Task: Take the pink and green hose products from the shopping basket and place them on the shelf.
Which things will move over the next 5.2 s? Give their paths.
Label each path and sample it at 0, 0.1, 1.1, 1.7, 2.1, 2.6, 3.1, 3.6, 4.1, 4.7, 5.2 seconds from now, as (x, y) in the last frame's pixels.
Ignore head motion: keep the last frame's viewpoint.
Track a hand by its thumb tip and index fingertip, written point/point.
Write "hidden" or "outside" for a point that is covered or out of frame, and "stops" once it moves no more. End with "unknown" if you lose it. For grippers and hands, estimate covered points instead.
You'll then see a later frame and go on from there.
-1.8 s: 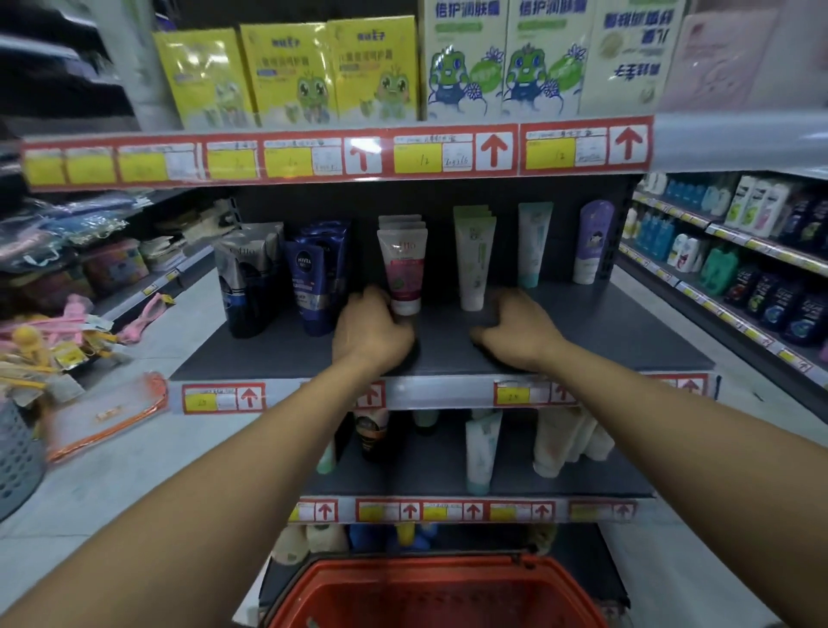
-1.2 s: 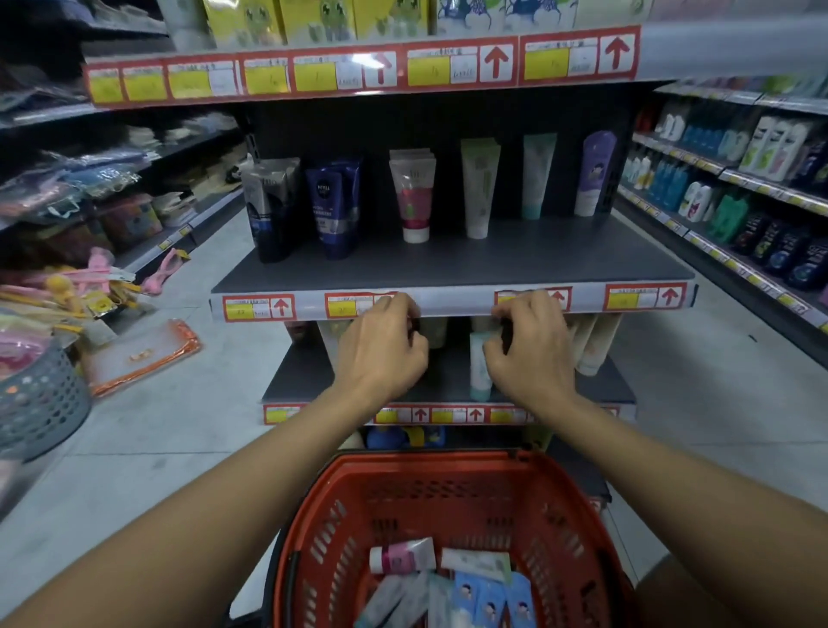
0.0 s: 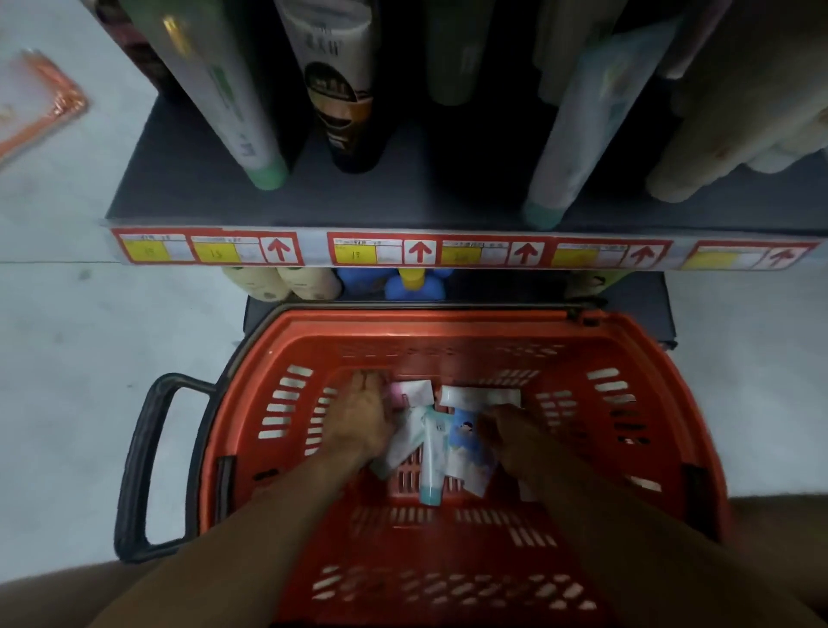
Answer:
pink and white tube: (408, 394) (408, 394) (400, 407) (402, 407) (414, 359) (432, 204) outside outside outside outside outside
green and white tube: (480, 398) (480, 398) (477, 416) (495, 412) (510, 376) (576, 195) outside outside outside outside outside
left hand: (403, 409)/(383, 379) (402, 411)/(387, 383) (396, 430)/(376, 399) (409, 446)/(402, 433) (421, 428)/(411, 395) (476, 342)/(475, 293) unknown

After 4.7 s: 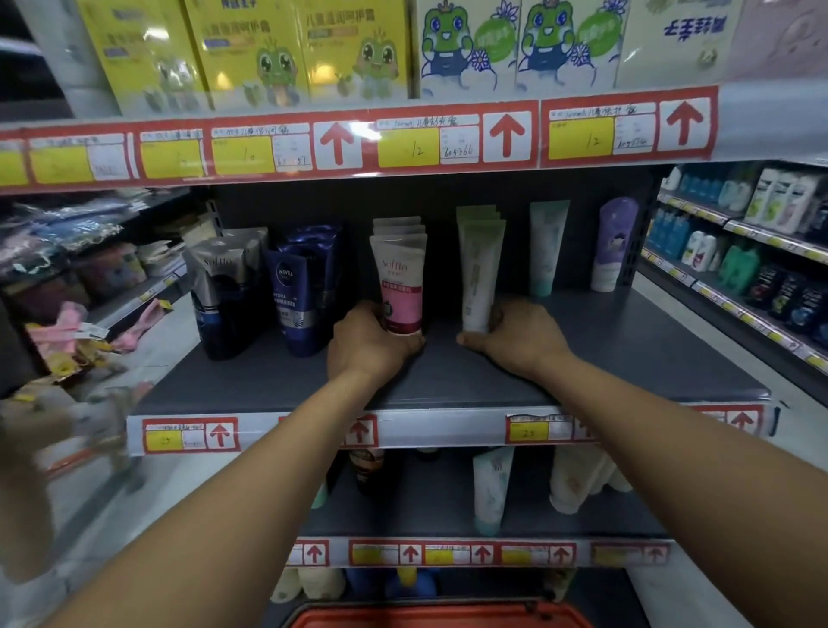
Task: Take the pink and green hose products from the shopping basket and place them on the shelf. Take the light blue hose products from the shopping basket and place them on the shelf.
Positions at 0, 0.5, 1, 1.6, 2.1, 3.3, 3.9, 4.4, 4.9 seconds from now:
left hand: (430, 335)/(396, 315) (428, 333)/(397, 317) (427, 333)/(394, 314) (413, 351)/(374, 323) (383, 399)/(382, 368) outside outside outside outside
right hand: (457, 335)/(484, 325) (463, 332)/(490, 330) (462, 334)/(491, 334) (495, 353)/(504, 348) (532, 394)/(527, 359) outside unknown

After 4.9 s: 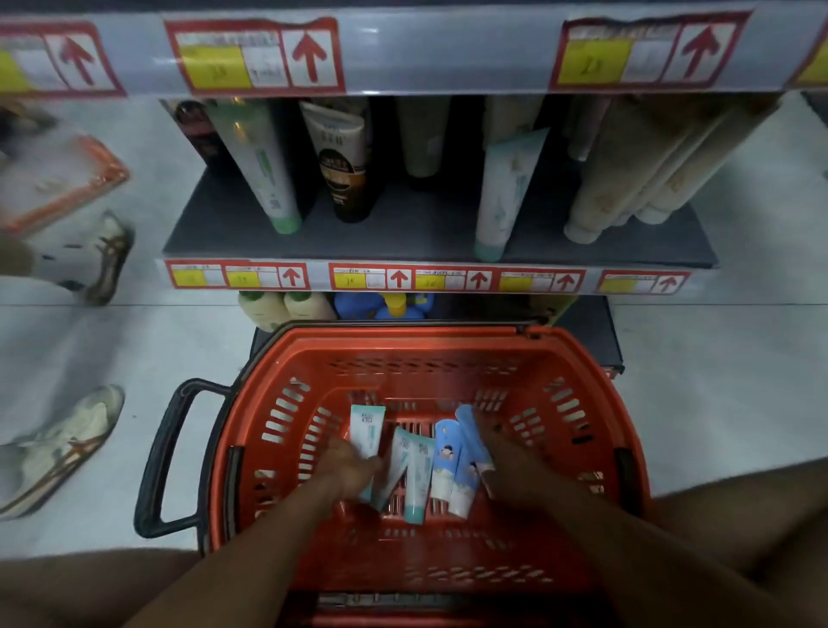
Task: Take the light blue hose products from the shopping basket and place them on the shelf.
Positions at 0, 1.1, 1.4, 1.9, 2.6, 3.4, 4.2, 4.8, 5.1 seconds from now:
pale teal tube: (366, 443) (410, 385) (463, 328) outside outside outside outside outside outside
blue cartoon tube: (476, 445) (540, 381) (622, 311) outside outside outside outside outside outside
left hand: (382, 461)/(365, 460) (435, 417)/(400, 374) (492, 369)/(435, 306) (760, 48)/outside outside outside outside outside outside
right hand: (478, 465)/(482, 411) (499, 400)/(534, 349) (543, 343)/(597, 282) outside outside outside outside outside outside

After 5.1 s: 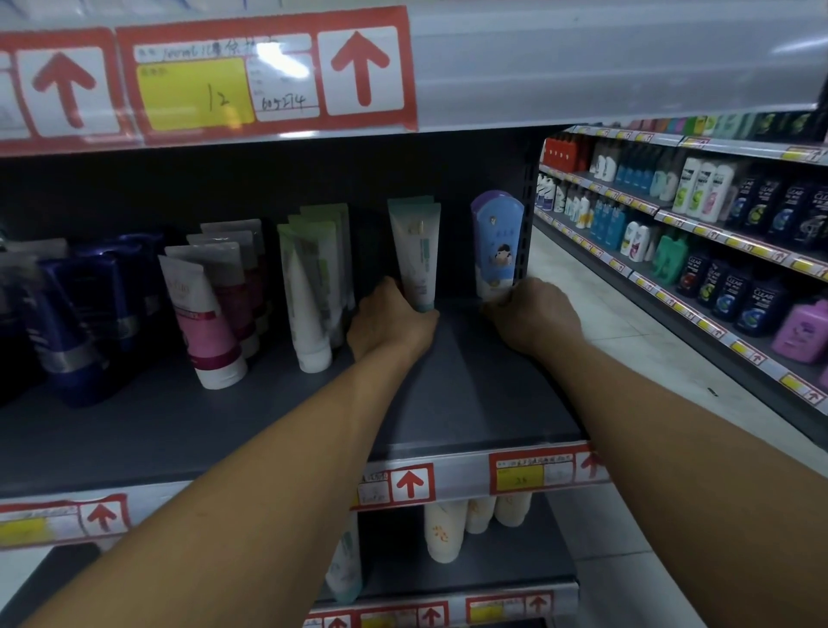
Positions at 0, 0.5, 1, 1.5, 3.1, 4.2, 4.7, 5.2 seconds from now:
left hand: (434, 310)/(400, 295) (438, 318)/(388, 295) (437, 375)/(415, 328) (283, 495)/(282, 425) outside outside outside outside
right hand: (483, 305)/(513, 295) (482, 307)/(512, 301) (506, 354)/(514, 333) (395, 457)/(402, 408) outside outside outside outside

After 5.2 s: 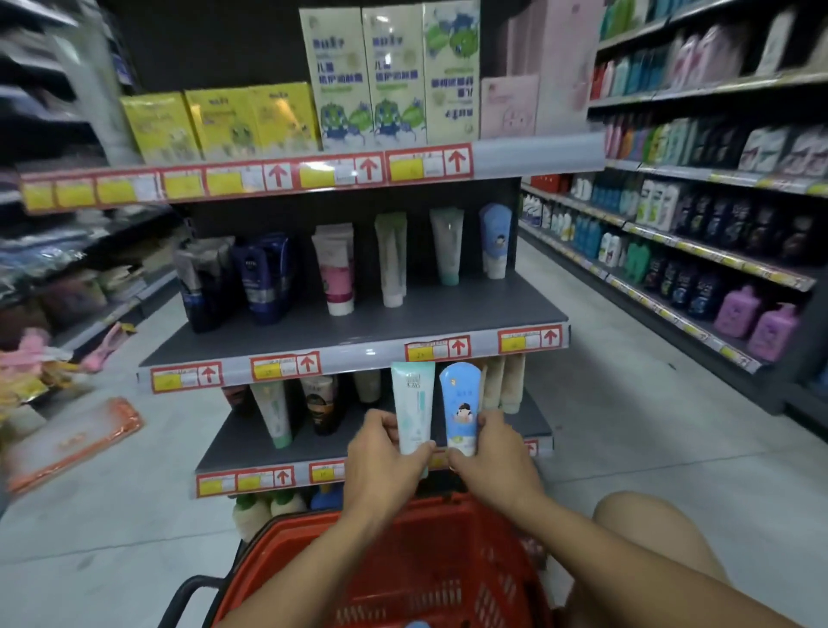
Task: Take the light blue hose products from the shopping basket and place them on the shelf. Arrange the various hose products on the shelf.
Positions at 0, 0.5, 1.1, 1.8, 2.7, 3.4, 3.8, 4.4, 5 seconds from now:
pale teal tube: (414, 409) (465, 303) (468, 262) (467, 264) (458, 249) stops
blue cartoon tube: (461, 409) (511, 299) (515, 267) (510, 259) (501, 240) stops
left hand: (432, 442)/(401, 428) (484, 334)/(453, 318) (484, 286)/(459, 271) (483, 299)/(457, 278) (477, 280)/(446, 267) (466, 278)/(439, 268) (468, 282)/(437, 269) (456, 290)/(451, 278) (387, 325)/(386, 310)
right hand: (447, 450)/(471, 428) (494, 334)/(520, 317) (508, 299)/(526, 276) (491, 301)/(513, 295) (484, 277)/(507, 274) (491, 274)/(509, 269) (489, 277)/(513, 272) (499, 283)/(512, 287) (427, 333)/(436, 335)

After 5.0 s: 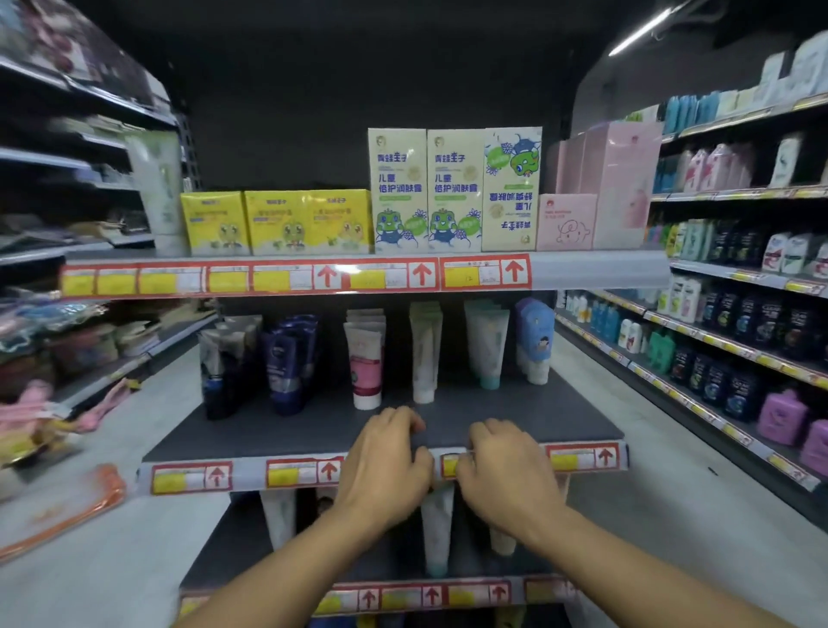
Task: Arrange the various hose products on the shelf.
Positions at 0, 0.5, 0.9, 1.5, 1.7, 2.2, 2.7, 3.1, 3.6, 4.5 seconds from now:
pale teal tube: hidden outside outside outside outside outside outside outside (457, 599) (514, 380)
blue cartoon tube: hidden outside outside outside outside outside outside outside (499, 606) (570, 381)
left hand: (423, 444)/(421, 425) (338, 594)/(341, 573) outside outside outside outside outside outside outside/(438, 623) (519, 415)/(493, 389)
right hand: (467, 455)/(476, 458) (375, 616)/(386, 611) outside outside outside outside outside outside outside/(506, 627) (552, 408)/(577, 399)

